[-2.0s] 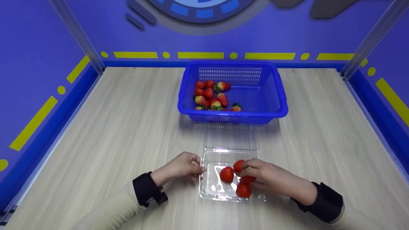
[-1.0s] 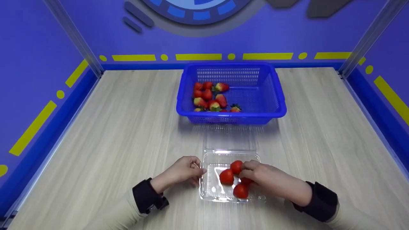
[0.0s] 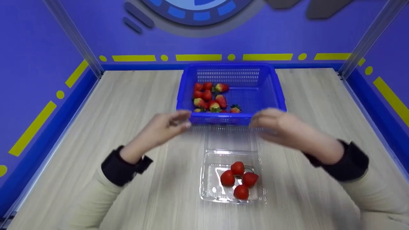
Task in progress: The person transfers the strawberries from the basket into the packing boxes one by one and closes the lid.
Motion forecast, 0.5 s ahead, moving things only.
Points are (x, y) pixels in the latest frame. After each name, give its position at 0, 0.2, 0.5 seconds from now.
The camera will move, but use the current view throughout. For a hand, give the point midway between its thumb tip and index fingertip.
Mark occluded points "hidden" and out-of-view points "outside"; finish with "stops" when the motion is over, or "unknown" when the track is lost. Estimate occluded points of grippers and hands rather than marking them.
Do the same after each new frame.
left hand: (193, 122) (188, 91) unknown
right hand: (255, 135) (255, 99) unknown

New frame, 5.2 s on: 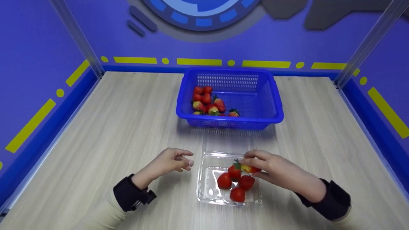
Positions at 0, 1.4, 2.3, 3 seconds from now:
leafy red and yellow strawberry: (250, 167) (239, 175) stops
left hand: (194, 161) (205, 172) (197, 158) unknown

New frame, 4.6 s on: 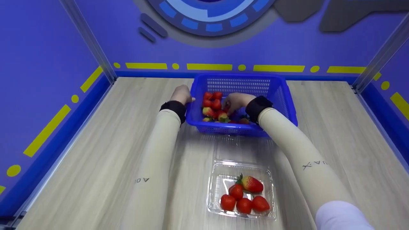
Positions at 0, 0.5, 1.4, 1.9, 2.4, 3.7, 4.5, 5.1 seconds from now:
leafy red and yellow strawberry: (228, 109) (230, 106) (246, 95) (256, 115) (265, 152) (255, 186) stops
left hand: (194, 101) (194, 102) (187, 91) (208, 117) (216, 148) (215, 172) (214, 178) (215, 177)
right hand: (228, 115) (231, 111) (247, 100) (256, 121) (264, 159) (254, 191) stops

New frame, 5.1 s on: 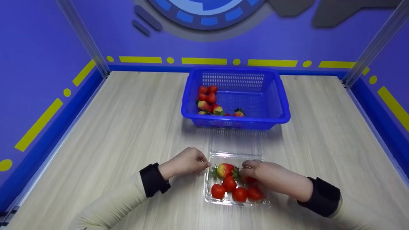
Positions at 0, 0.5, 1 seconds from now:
left hand: (211, 169) (203, 141) unknown
right hand: (250, 179) (258, 158) unknown

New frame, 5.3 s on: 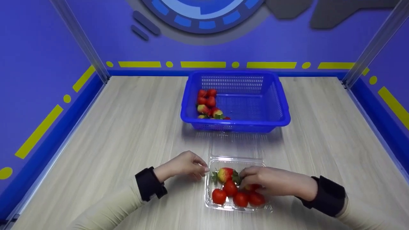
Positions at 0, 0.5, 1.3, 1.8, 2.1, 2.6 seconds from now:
left hand: (210, 172) (212, 175) (212, 175) (211, 175) (206, 158) unknown
right hand: (251, 192) (249, 195) (249, 193) (248, 194) (250, 184) unknown

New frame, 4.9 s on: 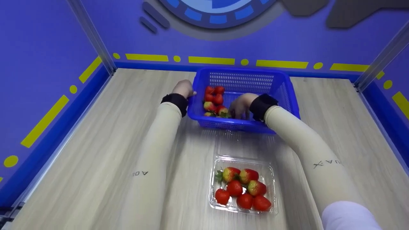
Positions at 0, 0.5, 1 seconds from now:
long red and yellow strawberry: (238, 116) (248, 110) (271, 97)
right hand: (237, 124) (246, 113) (267, 101)

